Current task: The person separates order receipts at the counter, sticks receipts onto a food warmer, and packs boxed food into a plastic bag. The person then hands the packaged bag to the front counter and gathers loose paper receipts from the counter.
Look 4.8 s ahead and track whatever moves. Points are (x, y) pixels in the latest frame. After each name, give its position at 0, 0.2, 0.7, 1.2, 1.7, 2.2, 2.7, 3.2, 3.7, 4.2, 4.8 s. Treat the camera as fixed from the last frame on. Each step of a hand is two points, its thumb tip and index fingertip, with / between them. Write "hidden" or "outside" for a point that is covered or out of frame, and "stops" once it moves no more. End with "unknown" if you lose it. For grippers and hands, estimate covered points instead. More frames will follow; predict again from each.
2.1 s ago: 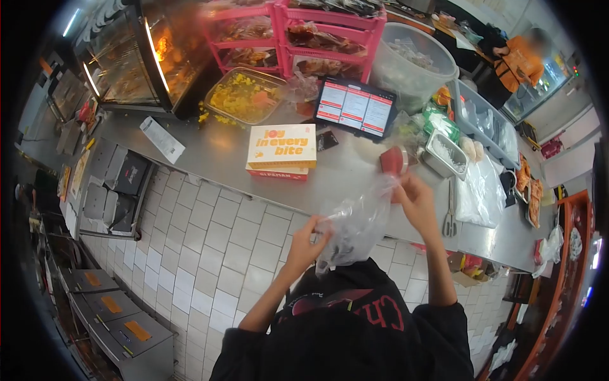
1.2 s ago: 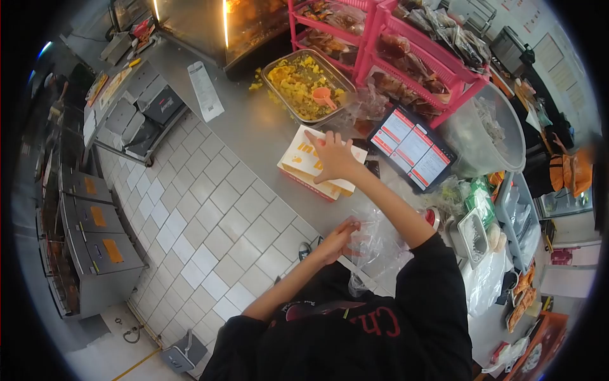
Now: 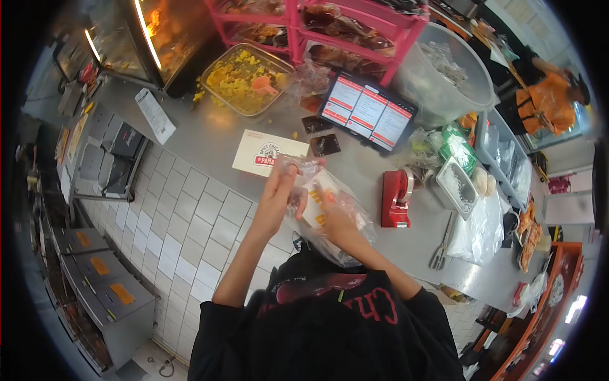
clear plastic carrier bag: (325, 210) (325, 204) (338, 225) (313, 232) (359, 213) (369, 244) (354, 225) (376, 228) (357, 234) (371, 179) (357, 155)
white and yellow 'joy in every bite' food box: (322, 205) (325, 208) (356, 227) (352, 219) (352, 219) (352, 219) hidden hidden hidden hidden hidden
white and red chicken box: (267, 154) (267, 154) (267, 154) (270, 157) (287, 242) (325, 225) (339, 221) (354, 221) (322, 198) stops
left hand: (290, 165)/(302, 164) (283, 147)/(298, 146) (319, 220)/(331, 212) (278, 251)/(286, 245) (279, 204)/(282, 197) (335, 227)/(338, 216) (361, 256)/(371, 241) (372, 245)/(384, 221) (305, 224)/(300, 187) (271, 214)/(256, 148) (296, 159)/(271, 126)
right hand: (314, 228)/(324, 189) (360, 252)/(374, 242) (412, 284)/(419, 280) (260, 177)/(248, 134) (318, 274)/(324, 234) (334, 253)/(326, 225) (384, 250)/(397, 234) (419, 264)/(432, 245) (448, 264)/(450, 252) (482, 165)/(484, 163) (482, 148)/(481, 147)

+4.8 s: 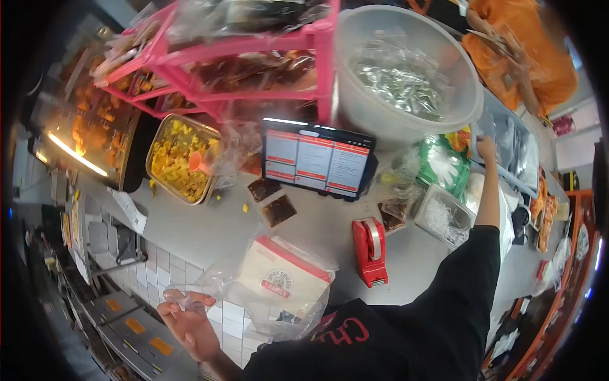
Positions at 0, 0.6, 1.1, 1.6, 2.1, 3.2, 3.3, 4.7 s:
clear plastic carrier bag: (266, 289) (291, 296) (290, 284) (285, 291) (215, 359) (164, 307) (163, 310) (262, 304)
small clear plastic packet: hidden hidden (499, 151) (518, 148) (393, 295) hidden hidden hidden
left hand: (190, 344)/(171, 301) (184, 298)/(183, 281) (189, 295)/(174, 268) (181, 300)/(168, 280) (189, 333)/(155, 290) (175, 351)/(172, 328) (178, 357)/(170, 336) (266, 318)/(276, 308)
right hand: (475, 141)/(474, 138) (509, 128)/(510, 131) (497, 156)/(506, 157) (518, 155)/(519, 154) (461, 324)/(464, 316) (274, 323)/(265, 308) (268, 326)/(258, 311) (287, 351)/(304, 317)

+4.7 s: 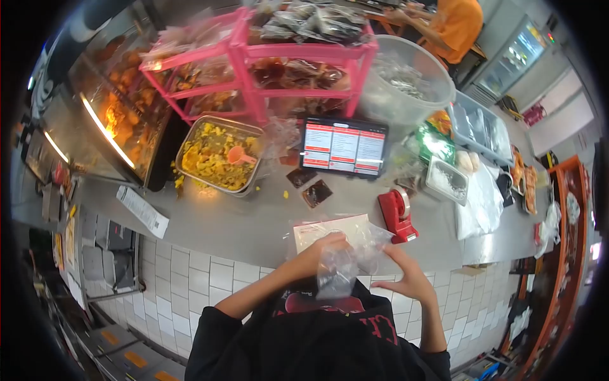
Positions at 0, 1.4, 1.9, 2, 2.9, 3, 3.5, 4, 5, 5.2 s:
clear plastic carrier bag: (338, 250) (354, 222) (348, 236) (345, 240) (345, 242) (349, 244) (352, 247) (348, 236) (347, 242) (347, 242)
white and red chicken box: (331, 238) (364, 211) (365, 232) (361, 245) (351, 237) stops
left hand: (341, 267)/(348, 253) (327, 217)/(343, 214) (343, 240)/(334, 209) (345, 241)/(339, 213) (340, 247)/(345, 237) (344, 248)/(347, 236) (342, 247)/(355, 237) (340, 238)/(336, 231) (346, 246)/(347, 239) (345, 248)/(346, 241)
right hand: (372, 286)/(379, 247) (362, 235)/(362, 220) (344, 243)/(340, 211) (360, 223)/(349, 194) (454, 179)/(455, 178) (462, 180)/(463, 181) (366, 243)/(364, 236) (352, 247)/(355, 239) (360, 246)/(358, 242) (362, 248)/(359, 243)

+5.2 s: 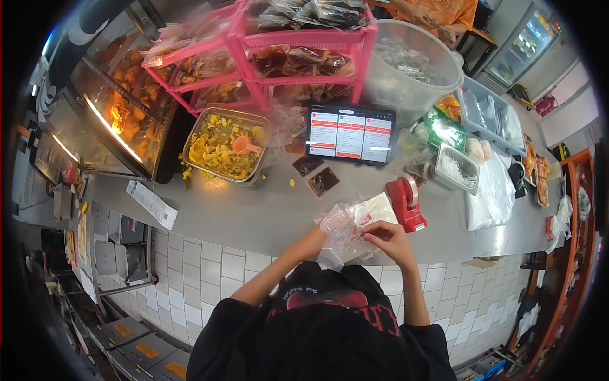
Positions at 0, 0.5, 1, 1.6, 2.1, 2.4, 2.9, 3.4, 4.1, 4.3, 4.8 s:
long white order receipt: (152, 204) (152, 204) (147, 202) (223, 228) (437, 243) (405, 241) (383, 239) (382, 237) (380, 236) (380, 231) (358, 226)
left hand: (350, 237)/(351, 230) (352, 238)/(355, 227) (184, 209)/(165, 211) (254, 241)/(251, 220) (434, 269)/(436, 243) (411, 203)/(404, 188) (383, 226)/(385, 213) (384, 234)/(389, 221) (380, 233)/(384, 219) (387, 231)/(389, 217) (421, 237)/(423, 235)
right hand: (366, 237)/(364, 232) (366, 232)/(365, 231) (380, 226)/(381, 220) (345, 236)/(354, 219) (414, 292)/(419, 286) (408, 301)/(412, 297) (420, 211)/(419, 214) (433, 227)/(436, 231) (389, 211)/(410, 212) (421, 214)/(432, 214) (435, 294)/(434, 298)

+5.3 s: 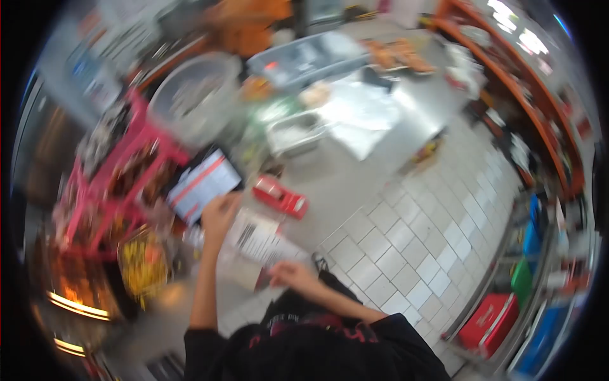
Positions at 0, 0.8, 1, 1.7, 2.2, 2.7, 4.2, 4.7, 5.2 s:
clear plastic carrier bag: (243, 250) hidden hidden (473, 157) (536, 160) (534, 132) hidden (541, 72) (541, 72)
white and red chicken box: (249, 250) hidden hidden (468, 158) (534, 161) (533, 132) hidden (541, 70) (541, 70)
long white order receipt: (265, 244) hidden hidden (461, 159) (529, 163) (529, 135) hidden hidden hidden

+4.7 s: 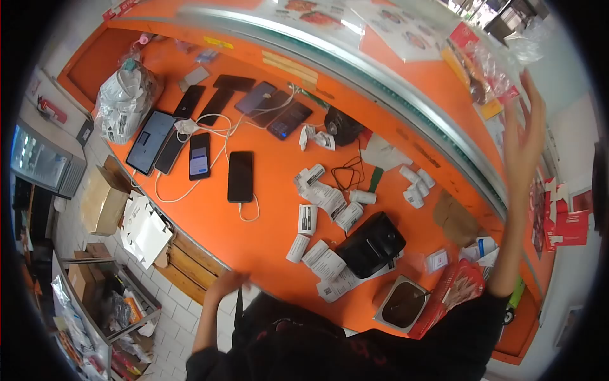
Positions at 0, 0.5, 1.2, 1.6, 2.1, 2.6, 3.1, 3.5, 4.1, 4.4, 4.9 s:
bunch of loose paper receipts: (322, 198) (316, 191) (274, 219) (283, 218) (288, 214) (280, 237) (272, 235) (264, 243) (293, 271) (267, 262) (263, 258)
crumpled white receipt: (317, 139) (317, 139) (314, 137) (277, 207) hidden hidden hidden hidden hidden hidden hidden
green and clear plastic wrapper: (314, 98) (314, 98) (314, 98) (314, 98) (302, 129) (286, 175) (283, 185) (275, 198) (324, 232) (294, 217) (290, 211)
small rolled receipt: (363, 197) (363, 197) (363, 197) (363, 197) (363, 197) (363, 197) (356, 203) (301, 253) hidden hidden hidden
curled white receipt: (308, 251) (308, 251) (308, 251) (308, 251) (308, 251) (308, 251) (308, 251) (315, 259) (297, 276) hidden hidden
black receipt printer: (371, 245) (371, 245) (371, 245) (371, 245) (371, 245) (371, 245) (371, 245) (371, 245) (371, 245) (371, 245) (356, 207)
long flat receipts with QR code: (341, 282) (341, 282) (341, 282) (341, 282) (341, 282) (341, 282) (341, 282) (341, 282) (341, 282) (341, 282) (332, 229)
left hand: (248, 274)/(246, 283) (299, 216)/(297, 189) (269, 221)/(264, 201) (273, 209)/(276, 206) (282, 212)/(281, 206) (267, 213)/(279, 213) (265, 217)/(261, 204) (258, 224)/(254, 212) (302, 267)/(292, 247) (267, 240)/(265, 233) (262, 238)/(259, 228)
right hand: (512, 99)/(521, 76) (336, 201)/(334, 193) (311, 147)/(313, 142) (278, 213)/(279, 206) (308, 101)/(312, 99) (278, 227)/(280, 221) (359, 208)/(359, 200) (309, 261)/(304, 257) (307, 277)/(307, 257) (371, 278)/(380, 266) (367, 236)/(383, 228)

